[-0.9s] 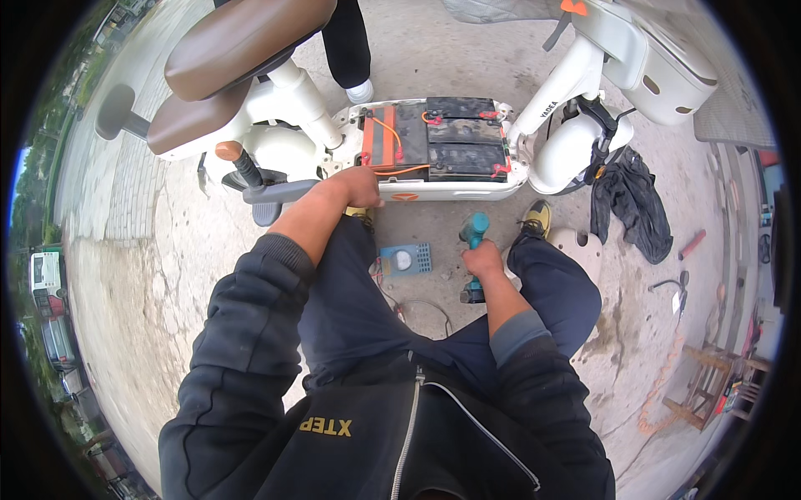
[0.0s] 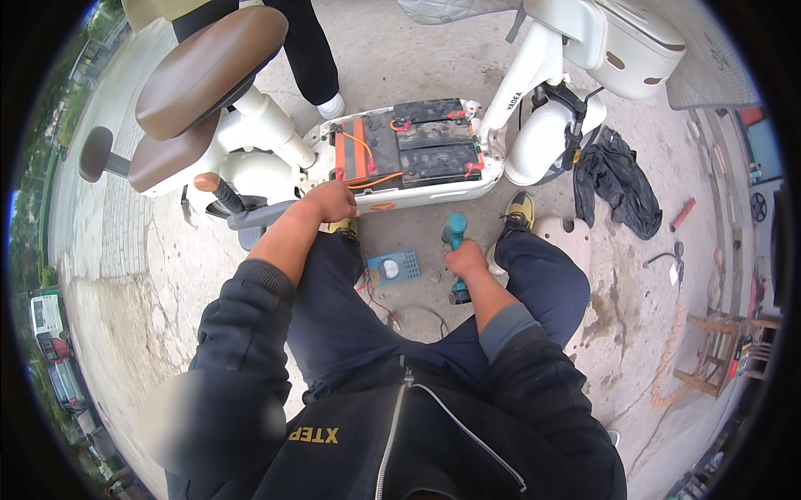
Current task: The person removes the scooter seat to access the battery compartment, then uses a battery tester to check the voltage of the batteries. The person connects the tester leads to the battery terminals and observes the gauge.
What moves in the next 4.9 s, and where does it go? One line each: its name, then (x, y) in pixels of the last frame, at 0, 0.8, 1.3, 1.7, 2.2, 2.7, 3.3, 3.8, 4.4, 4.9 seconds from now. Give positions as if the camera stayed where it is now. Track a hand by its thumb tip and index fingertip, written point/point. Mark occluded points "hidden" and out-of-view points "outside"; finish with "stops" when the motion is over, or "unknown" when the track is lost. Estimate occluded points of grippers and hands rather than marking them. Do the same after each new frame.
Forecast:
left hand: (356, 216)/(351, 209) (359, 216)/(350, 208) (363, 196)/(338, 194) (353, 195)/(336, 190) (358, 204)/(339, 210) stops

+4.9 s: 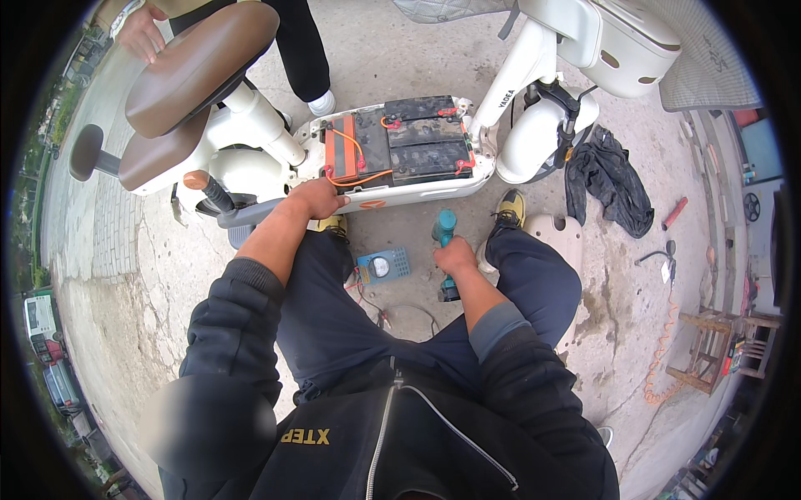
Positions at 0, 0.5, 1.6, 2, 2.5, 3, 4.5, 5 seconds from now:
left hand: (347, 198)/(329, 206) (347, 199)/(330, 206) (345, 193)/(330, 202) (347, 193)/(331, 196) (341, 188)/(329, 193) (343, 190)/(329, 194) (329, 193)/(332, 190) (324, 188)/(326, 186)

